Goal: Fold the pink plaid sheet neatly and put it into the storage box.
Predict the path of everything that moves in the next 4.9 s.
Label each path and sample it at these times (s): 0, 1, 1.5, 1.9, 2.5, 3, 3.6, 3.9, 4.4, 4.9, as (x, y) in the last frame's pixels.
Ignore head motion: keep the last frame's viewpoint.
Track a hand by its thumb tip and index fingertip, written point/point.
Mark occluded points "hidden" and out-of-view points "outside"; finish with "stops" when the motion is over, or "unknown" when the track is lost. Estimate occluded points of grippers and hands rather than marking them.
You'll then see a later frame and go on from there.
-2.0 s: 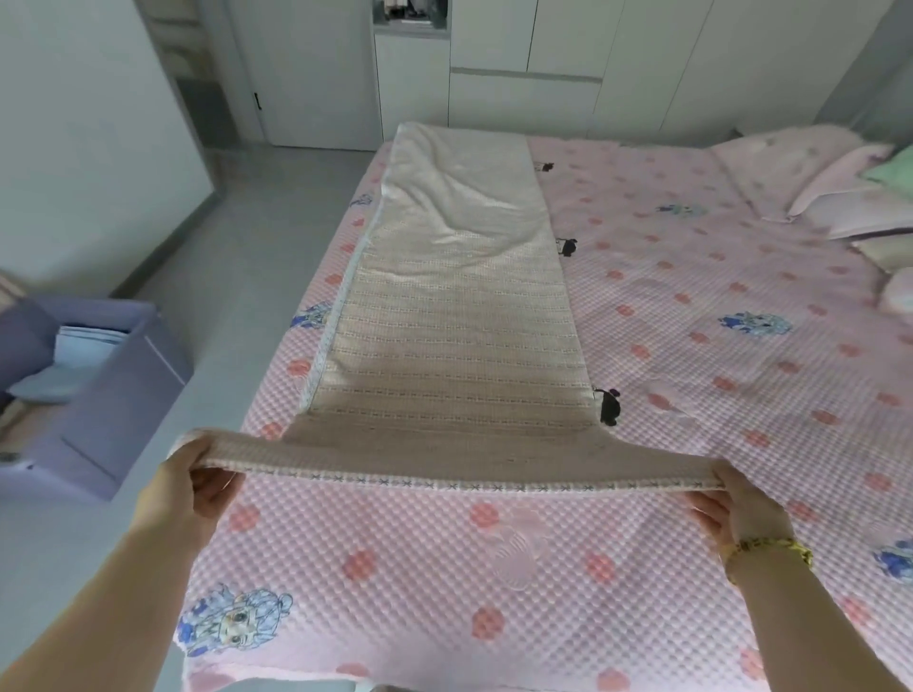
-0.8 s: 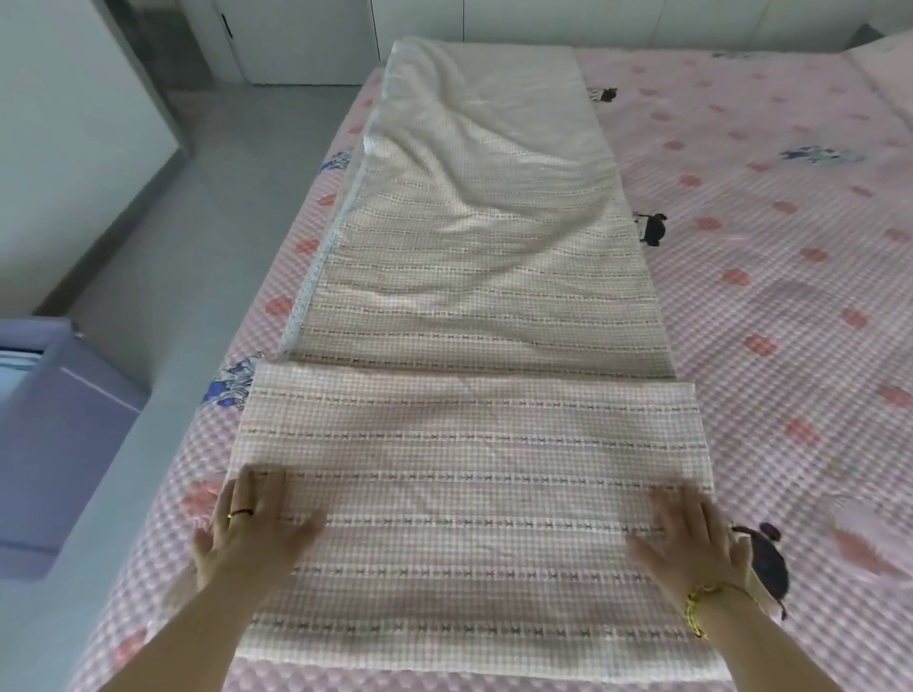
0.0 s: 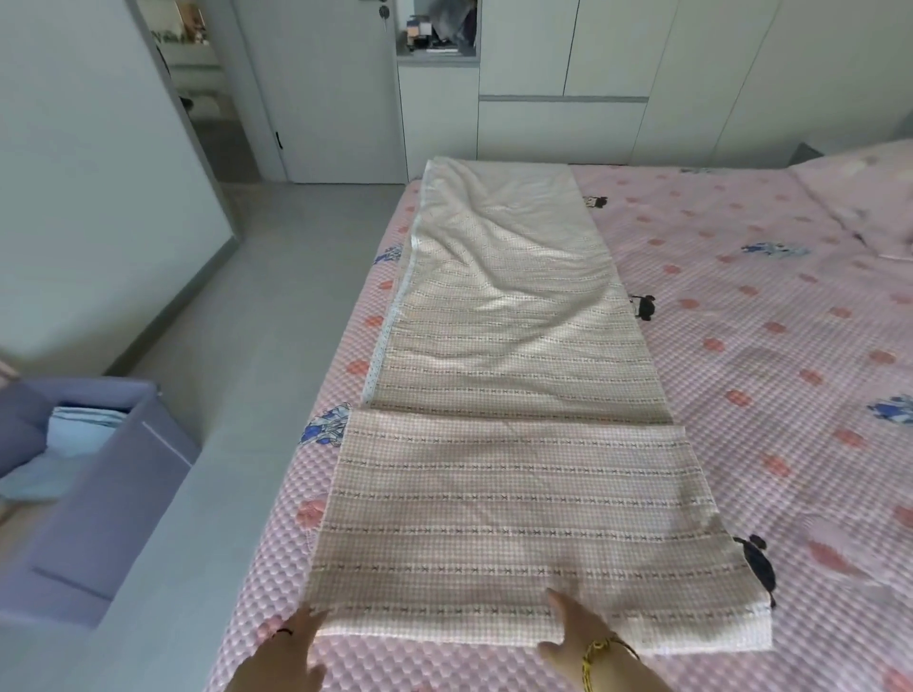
pink plaid sheet: (514, 407) (514, 407) (529, 375) (519, 346) (515, 341) (520, 339) (522, 340) (514, 300) (506, 287) (516, 320)
left hand: (333, 621)/(300, 569) (299, 511)/(326, 494) (381, 322)/(382, 322) (423, 266)/(411, 276) (426, 241)/(422, 251) (455, 258)/(461, 243) (464, 279)/(464, 274) (483, 244)/(482, 241) (479, 231)/(480, 229) (471, 235)/(469, 234)
right hand: (531, 632)/(542, 570) (420, 579)/(457, 574) (393, 413)/(417, 414) (422, 340)/(461, 338) (451, 347)/(466, 368) (451, 311)/(471, 314) (596, 331)/(622, 332) (494, 272)/(502, 277) (579, 252)/(601, 250) (548, 291)/(577, 300)

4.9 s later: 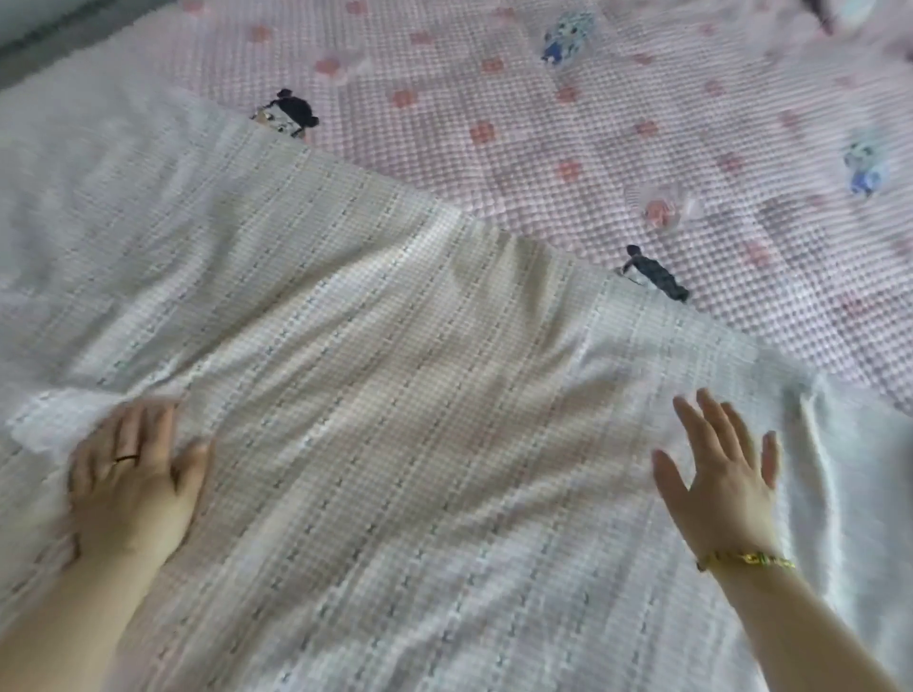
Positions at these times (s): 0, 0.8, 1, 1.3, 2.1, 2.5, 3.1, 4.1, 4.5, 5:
pink plaid sheet: (399, 414) outside outside outside outside (665, 582) (625, 609) outside (665, 623) (706, 592)
left hand: (203, 444)/(159, 422) outside outside outside (862, 526)/outside (655, 440)/(618, 401) (619, 620)/(570, 530) outside/(525, 631) outside outside
right hand: (650, 446)/(666, 389) outside outside outside outside outside outside outside outside outside

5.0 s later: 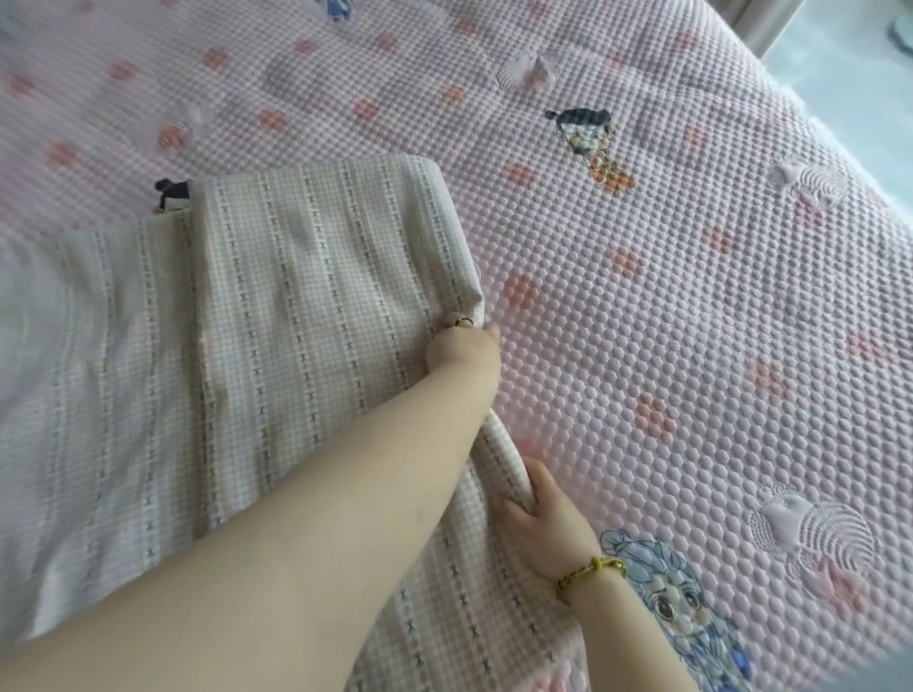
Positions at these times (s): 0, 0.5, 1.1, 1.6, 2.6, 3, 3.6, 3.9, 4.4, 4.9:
pink plaid sheet: (285, 385) (38, 504) outside outside outside (20, 496) outside outside outside outside
left hand: (464, 358)/(485, 308) (184, 360)/(184, 276) outside outside outside (59, 448)/(70, 438) outside outside outside outside
right hand: (490, 489)/(490, 461) (234, 636)/(202, 569) outside (74, 577)/(164, 509) (112, 437)/(98, 450) (330, 430)/(404, 398) (17, 415)/(45, 346) (15, 403)/(53, 341) outside outside

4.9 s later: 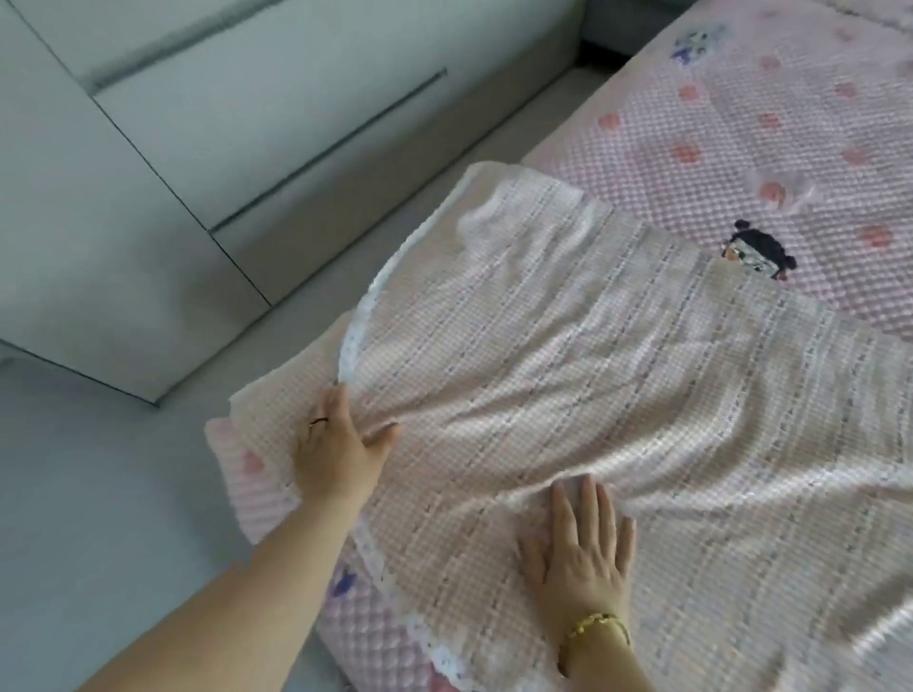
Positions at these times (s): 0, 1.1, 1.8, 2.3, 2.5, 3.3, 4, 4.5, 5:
pink plaid sheet: (585, 428) (524, 366) (522, 368) (536, 338) (539, 330) (561, 375) (834, 619) outside outside
left hand: (395, 417)/(335, 377) (395, 234)/(395, 225) (450, 200)/(425, 193) (473, 193)/(458, 205) (463, 166)/(457, 169) (500, 309)/(488, 285) (835, 673)/(832, 585) outside outside
right hand: (517, 522)/(556, 465) (497, 388)/(545, 349) (546, 320)/(590, 298) (560, 319)/(592, 313) (561, 318)/(593, 313) (551, 319)/(589, 292) outside outside outside

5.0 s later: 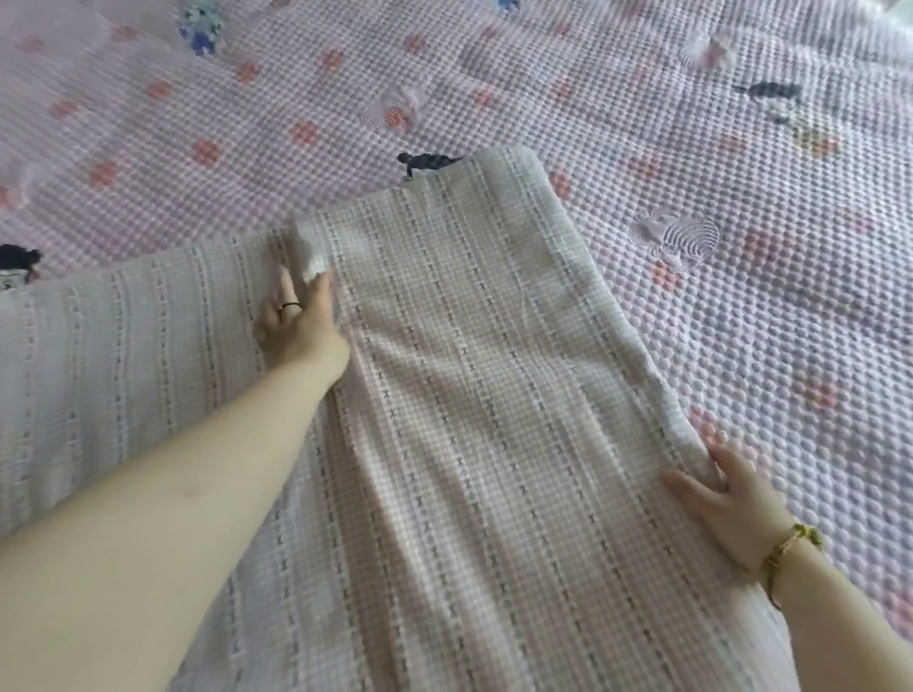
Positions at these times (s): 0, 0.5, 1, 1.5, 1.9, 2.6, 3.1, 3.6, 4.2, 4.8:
pink plaid sheet: (421, 435) (330, 463) (99, 535) (44, 551) (58, 523) (26, 591) (45, 595) (277, 510) (287, 496) outside
left hand: (330, 322)/(321, 269) (457, 324)/(491, 230) outside outside/(28, 418) outside outside (217, 617)/(190, 536) (483, 432)/(429, 391) (406, 336)/(410, 287) outside
right hand: (655, 466)/(676, 435) (421, 532)/(425, 429) outside (143, 643)/(187, 572) (221, 568)/(276, 491) (240, 580)/(288, 495) (268, 571)/(272, 556) (536, 511)/(528, 488) (407, 600)/(370, 487) outside

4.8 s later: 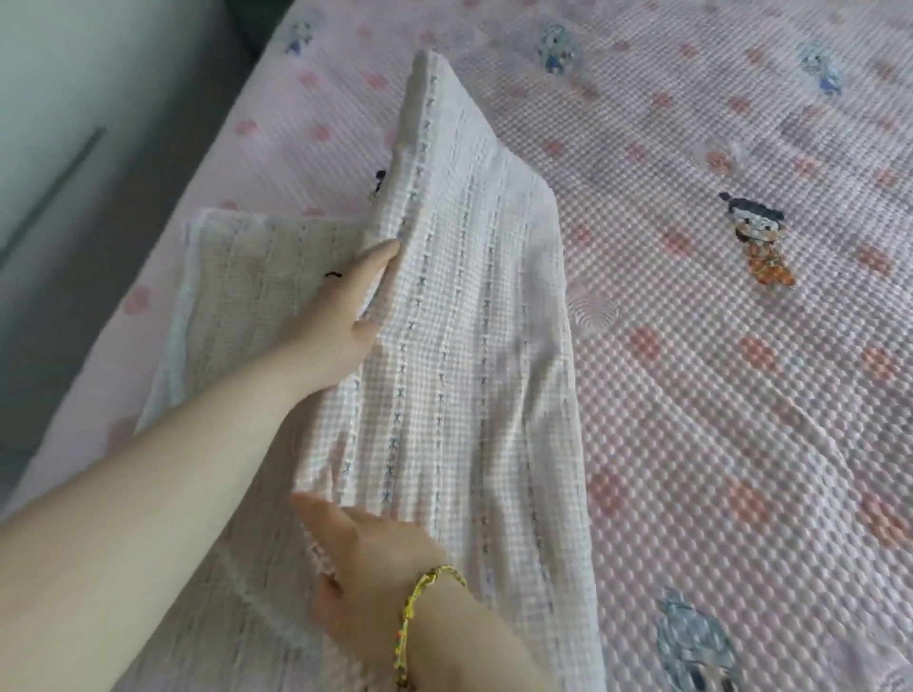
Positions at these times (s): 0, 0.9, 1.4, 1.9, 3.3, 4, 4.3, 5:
pink plaid sheet: (414, 399) (348, 420) (339, 382) (347, 352) (345, 371) (362, 433) (365, 442) (330, 525)
left hand: (376, 311)/(398, 233) (271, 362)/(254, 352) (192, 346)/(142, 339) (279, 371)/(289, 335) (222, 600)/(167, 567) outside/(269, 615) outside/(256, 634) outside/(171, 684)
right hand: (312, 575)/(293, 483) (431, 464)/(482, 424) (316, 372)/(336, 320) (275, 371)/(295, 323) (277, 341)/(274, 310) outside/(363, 632) outside/(441, 629) outside

